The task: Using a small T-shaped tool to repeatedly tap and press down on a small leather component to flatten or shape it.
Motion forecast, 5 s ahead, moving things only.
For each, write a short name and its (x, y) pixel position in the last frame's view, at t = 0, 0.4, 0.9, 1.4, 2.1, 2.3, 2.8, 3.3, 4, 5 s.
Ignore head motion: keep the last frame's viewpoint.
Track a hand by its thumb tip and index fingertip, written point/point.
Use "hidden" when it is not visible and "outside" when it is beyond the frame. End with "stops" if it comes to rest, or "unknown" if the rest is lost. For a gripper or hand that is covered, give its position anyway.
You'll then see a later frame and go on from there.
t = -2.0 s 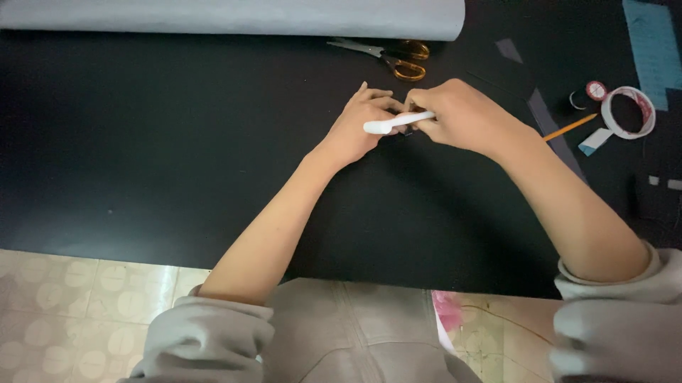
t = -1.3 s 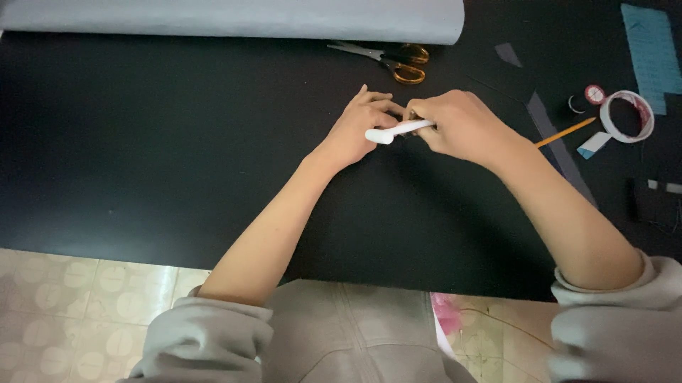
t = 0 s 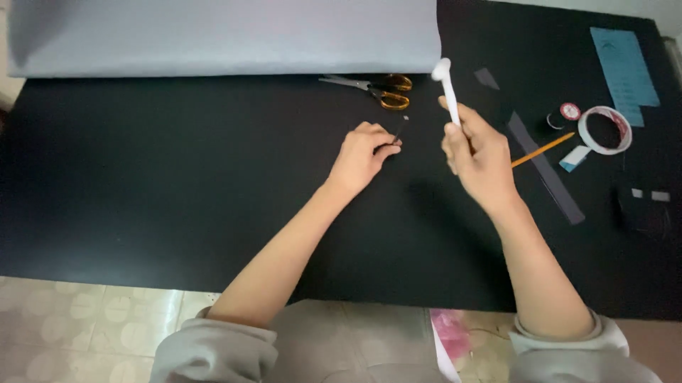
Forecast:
small white T-shaped mallet: (450, 94) (421, 104) (413, 110) (427, 121) (440, 126) (431, 129) (462, 89) (427, 100) (419, 117) (380, 163)
left hand: (401, 148)/(397, 147) (399, 147)/(398, 144) (398, 147)/(397, 143) (399, 149)/(396, 141) (400, 146)/(396, 143) (399, 146)/(396, 144) (397, 147)/(395, 143) (398, 147)/(395, 142) (396, 146)/(394, 142) (400, 162)/(398, 158)
right hand: (451, 127)/(441, 108) (440, 138)/(433, 107) (430, 142)/(421, 119) (444, 151)/(433, 147) (458, 156)/(453, 155) (452, 160)/(449, 160) (477, 125)/(456, 126) (438, 140)/(431, 144) (428, 157)/(429, 166) (403, 157)/(398, 154)

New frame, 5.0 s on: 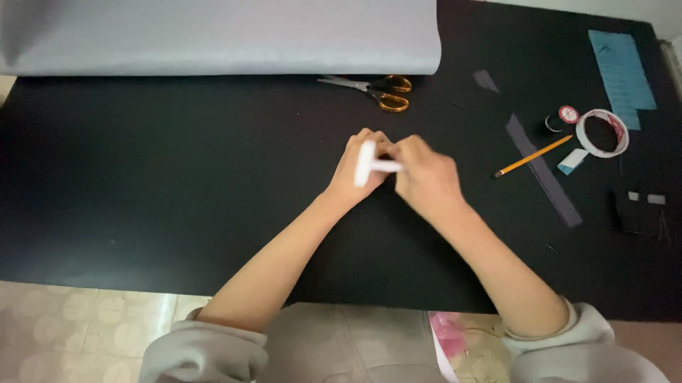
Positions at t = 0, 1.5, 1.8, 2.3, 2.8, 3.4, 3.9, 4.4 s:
small white T-shaped mallet: (379, 165) (435, 117) (446, 108) (403, 149) (382, 145) (375, 142) (370, 136) (390, 133)
left hand: (400, 164)/(397, 160) (389, 166)/(399, 146) (381, 161)/(397, 144) (375, 158)/(394, 144) (379, 156)/(392, 142) (380, 157)/(393, 140) (377, 158)/(386, 149) (376, 155)/(394, 156)
right hand: (403, 160)/(397, 156) (425, 126)/(421, 134) (431, 116)/(422, 133) (406, 139)/(407, 143) (402, 145)/(404, 143) (398, 145)/(404, 144) (394, 145)/(402, 142) (403, 136)/(407, 140)

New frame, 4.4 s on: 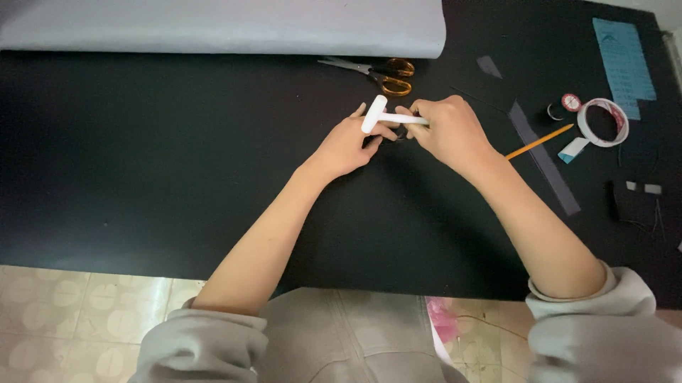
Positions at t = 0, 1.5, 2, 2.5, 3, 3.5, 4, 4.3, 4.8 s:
small white T-shaped mallet: (392, 117) (370, 120) (365, 124) (394, 120) (376, 126) (394, 121) (393, 123) (398, 125) (410, 115)
left hand: (378, 140)/(395, 141) (390, 139)/(395, 128) (395, 138)/(398, 111) (387, 137)/(397, 122) (392, 140)/(399, 109) (393, 136)/(399, 112) (392, 138)/(397, 130) (396, 139)/(400, 126) (402, 142)/(406, 132)

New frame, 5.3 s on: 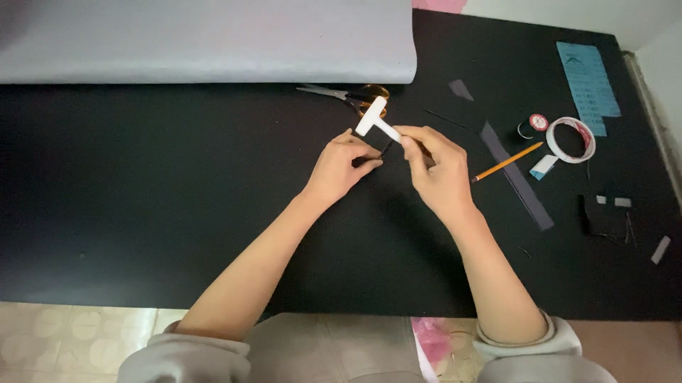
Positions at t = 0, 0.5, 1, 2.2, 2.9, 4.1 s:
small white T-shaped mallet: (385, 128) (378, 129) (384, 125) (385, 127) (390, 124) (403, 147)
thin metal pronged leather punch: (387, 148) (385, 149) (385, 150) (386, 149) (378, 153) (366, 141)
left hand: (381, 163)/(383, 155) (380, 164)/(380, 156) (381, 164)/(383, 155) (382, 162)/(382, 155) (378, 160)/(378, 154) (344, 97)/(309, 60)
right hand: (403, 137)/(394, 130) (398, 144)/(387, 129) (398, 145)/(390, 123) (400, 145)/(395, 125) (403, 143)/(397, 121) (458, 110)/(455, 100)

